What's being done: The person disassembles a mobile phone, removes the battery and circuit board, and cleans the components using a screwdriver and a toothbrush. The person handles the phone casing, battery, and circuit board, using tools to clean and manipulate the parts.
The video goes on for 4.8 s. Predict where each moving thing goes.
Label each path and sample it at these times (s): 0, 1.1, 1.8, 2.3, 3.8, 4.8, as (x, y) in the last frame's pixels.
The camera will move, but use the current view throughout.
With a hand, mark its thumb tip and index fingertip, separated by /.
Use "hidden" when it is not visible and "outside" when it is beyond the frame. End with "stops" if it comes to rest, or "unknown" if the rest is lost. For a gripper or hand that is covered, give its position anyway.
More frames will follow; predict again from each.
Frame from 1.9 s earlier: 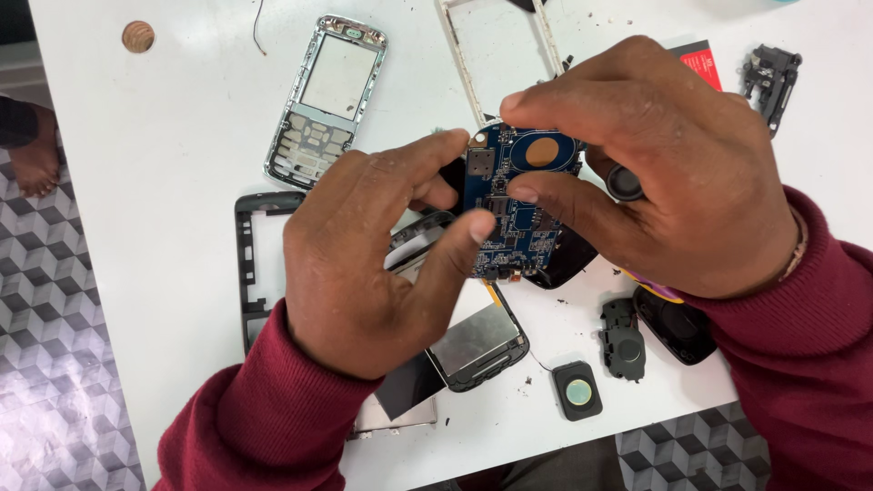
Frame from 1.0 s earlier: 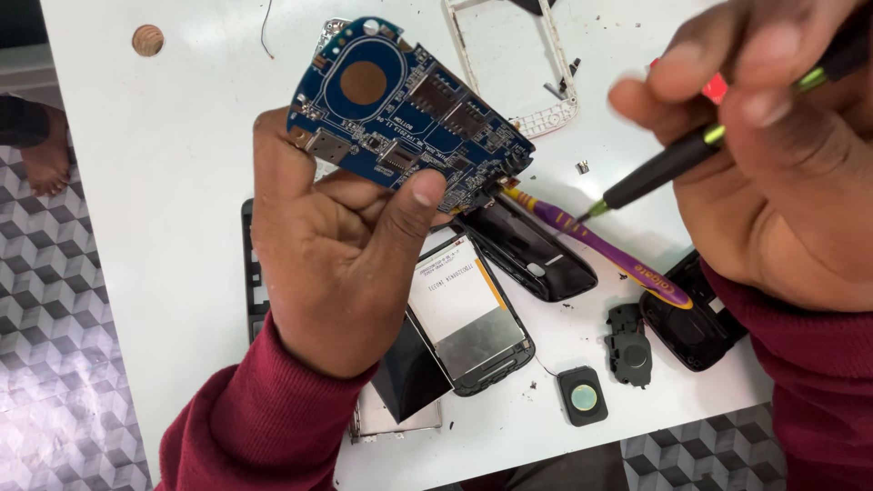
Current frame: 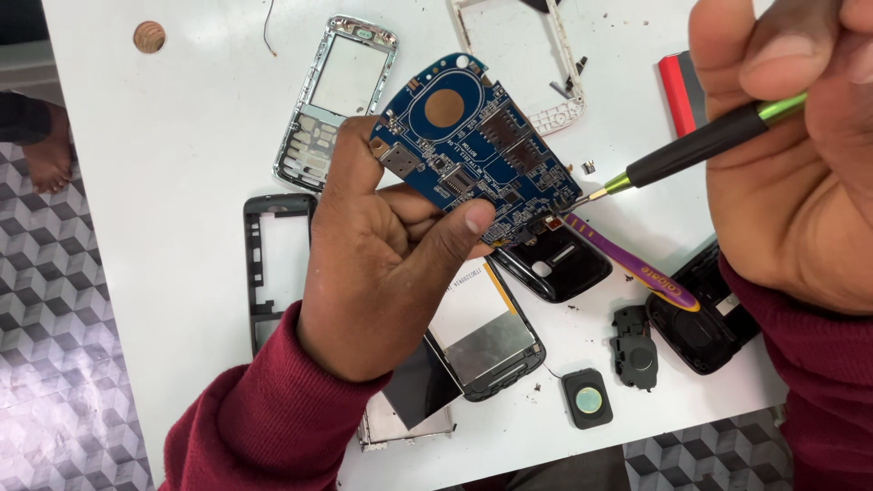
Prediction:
blue phone circuit board: (475, 153) (413, 124) (412, 125) (407, 124) (418, 166) (406, 185)
green and black screwdriver: (743, 125) (695, 82) (723, 80) (722, 101) (727, 129) (688, 259)
left hand: (476, 203)/(432, 134) (431, 175)/(364, 109) (434, 169)/(360, 125) (433, 174)/(354, 123) (444, 202)/(371, 150) (437, 202)/(363, 163)
right hand: (853, 76)/(803, 89) (756, 37)/(670, 81) (796, 68)/(690, 88) (768, 132)/(693, 119) (751, 161)/(676, 130) (753, 363)/(696, 313)

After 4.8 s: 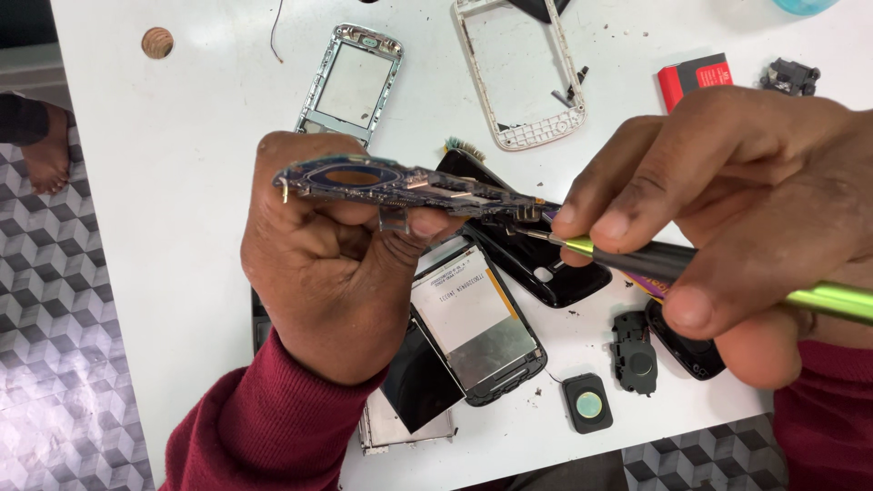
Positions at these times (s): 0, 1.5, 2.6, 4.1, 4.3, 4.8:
blue phone circuit board: (409, 191) (476, 169) (517, 149) (495, 195) (511, 191) (471, 142)
green and black screwdriver: (689, 266) (589, 172) (634, 175) (638, 148) (660, 127) (740, 78)
left hand: (440, 208)/(367, 168) (478, 225)/(412, 164) (497, 266)/(477, 172) (497, 296)/(466, 187) (487, 243)/(491, 178) (417, 162)/(410, 135)
right hand: (753, 370)/(697, 320) (547, 210)/(590, 180) (601, 199)/(584, 178) (648, 139)/(618, 169) (681, 102)/(648, 140) (804, 34)/(733, 96)

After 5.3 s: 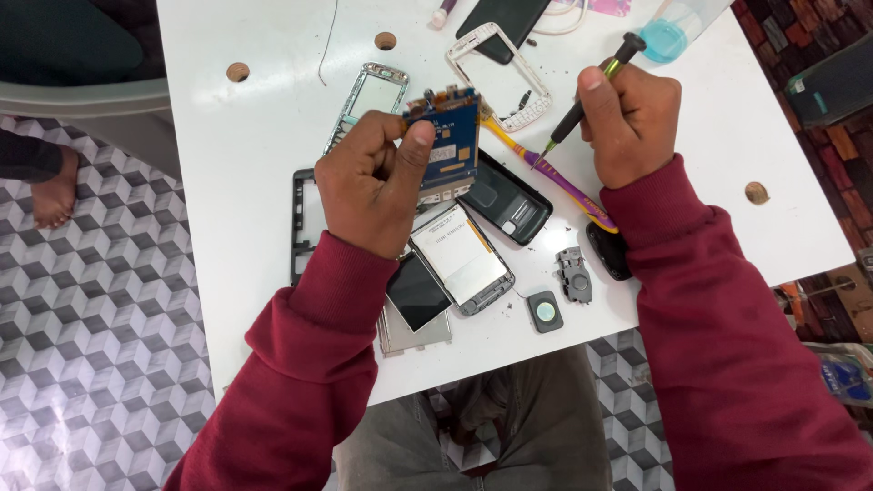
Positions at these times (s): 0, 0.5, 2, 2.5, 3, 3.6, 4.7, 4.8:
blue phone circuit board: (446, 146) (448, 165) (492, 155) (470, 142) (454, 135) (434, 129) (455, 160) (455, 160)
green and black screwdriver: (580, 106) (568, 104) (560, 92) (569, 85) (533, 110) stops
yellow and purple toothbrush: (543, 166) (543, 166) (543, 166) (543, 166) (518, 142) (537, 105) (511, 117) (520, 98)
left hand: (428, 129)/(414, 150) (432, 135)/(427, 139) (468, 169)/(455, 105) (443, 152)/(429, 92) (427, 135)/(411, 77) (398, 113)/(400, 97) (451, 149)/(435, 94) (448, 150)/(431, 98)
right hand: (589, 71)/(584, 118) (556, 92)/(566, 110) (536, 132)/(542, 133) (559, 102)/(578, 80) (520, 167)/(538, 148) (553, 120)/(546, 125) (518, 131)/(531, 125) (541, 104)/(548, 107)

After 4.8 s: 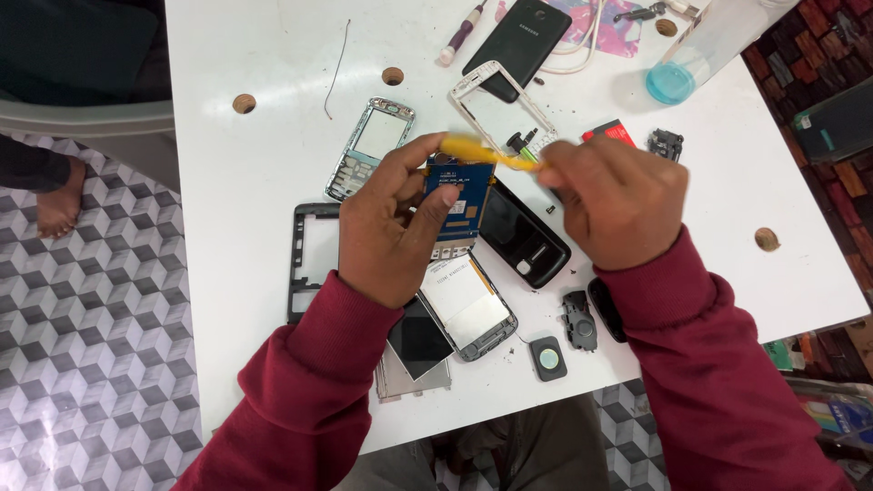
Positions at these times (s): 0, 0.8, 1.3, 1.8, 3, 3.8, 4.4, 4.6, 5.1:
blue phone circuit board: (460, 203) (461, 199) (458, 199) (455, 200) (457, 199) (436, 188) (426, 180) (448, 190) (475, 205)
yellow and purple toothbrush: (529, 165) (544, 158) (541, 162) (531, 191) (576, 158) (521, 222) (525, 225) (517, 234) (522, 198)
left hand: (453, 193)/(438, 141) (457, 195)/(428, 160) (449, 193)/(425, 164) (450, 191)/(432, 144) (451, 193)/(429, 155) (413, 167)/(395, 136) (396, 157)/(381, 127) (427, 171)/(409, 143) (476, 239)/(452, 153)
right hand: (547, 152)/(554, 155) (545, 150)/(572, 157) (543, 157)/(571, 160) (518, 200)/(561, 184) (550, 167)/(590, 167) (512, 231)/(549, 209) (512, 246)/(548, 213) (506, 257)/(545, 224) (505, 214)/(553, 188)

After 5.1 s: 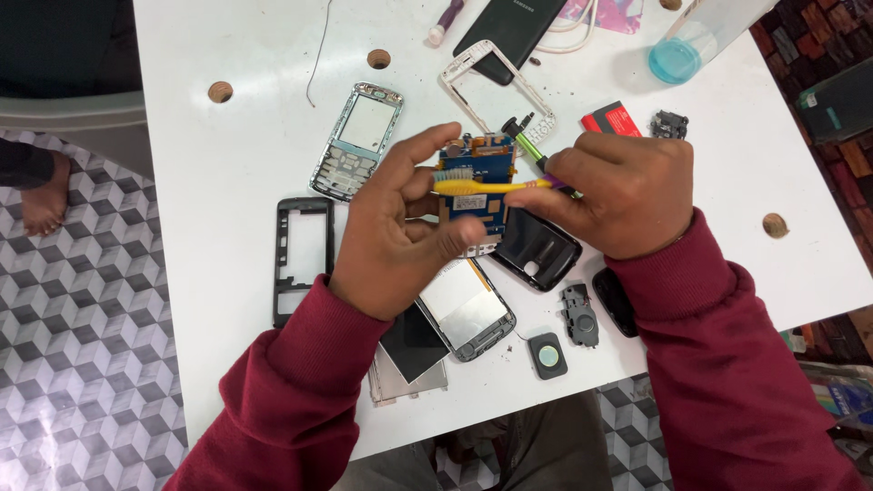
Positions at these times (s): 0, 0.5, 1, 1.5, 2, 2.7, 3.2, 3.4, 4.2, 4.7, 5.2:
blue phone circuit board: (475, 194) (475, 175) (452, 170) (455, 176) (455, 182) (439, 167) (423, 202) (430, 196) (397, 194) (412, 205) (417, 201)
yellow and purple toothbrush: (525, 185) (528, 205) (528, 209) (534, 190) (555, 163) (533, 202) (527, 212) (517, 211) (524, 171) (524, 172) (515, 228)
left hand: (476, 230)/(449, 137) (461, 229)/(445, 116) (424, 191)/(419, 105) (422, 178)/(423, 111) (426, 177)/(425, 109) (405, 164)/(402, 96) (392, 171)/(428, 113) (398, 187)/(455, 136) (331, 143)/(426, 144) (354, 150)/(439, 182) (430, 206)/(457, 189)
right hand: (506, 203)/(558, 174) (516, 224)/(559, 201) (516, 224)/(560, 200) (516, 201)/(567, 187) (524, 180)/(576, 167) (522, 219)/(565, 198) (521, 220)/(542, 195) (512, 220)/(532, 191) (513, 183)/(540, 169) (508, 184)/(544, 175) (511, 242)/(532, 221)

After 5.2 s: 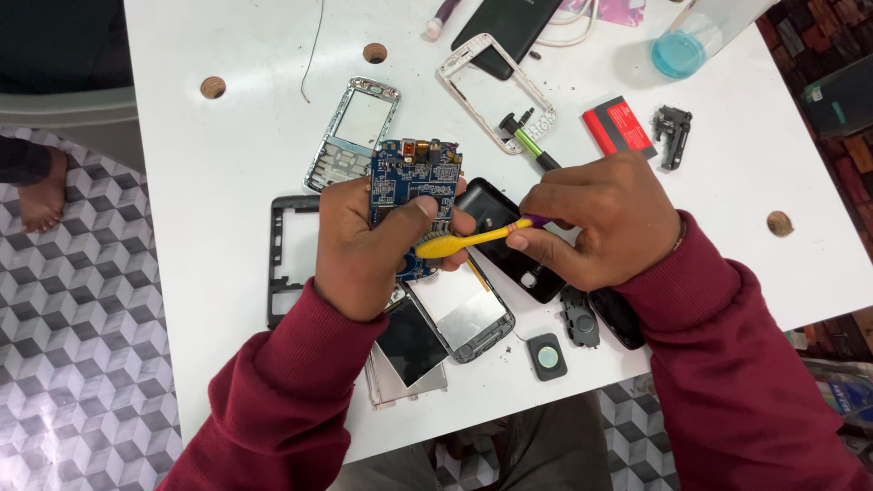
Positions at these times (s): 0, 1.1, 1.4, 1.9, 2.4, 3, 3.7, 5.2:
blue phone circuit board: (412, 202) (419, 211) (423, 211) (426, 212) (429, 222) (450, 226) (450, 225) (466, 251)
yellow and purple toothbrush: (513, 228) (527, 179) (559, 155) (541, 166) (537, 196) (545, 171) (539, 171) (558, 192)
left hand: (425, 207)/(453, 189) (394, 167)/(452, 206) (408, 175)/(449, 207) (397, 166)/(457, 205) (385, 168)/(459, 211) (409, 184)/(478, 228) (409, 183)/(465, 250) (428, 235)/(491, 202)
right hand: (508, 242)/(530, 220) (524, 186)/(556, 172) (548, 155)/(576, 160) (544, 163)/(559, 174) (542, 186)/(555, 198) (549, 168)/(568, 200) (543, 170)/(563, 201) (559, 190)/(561, 196)

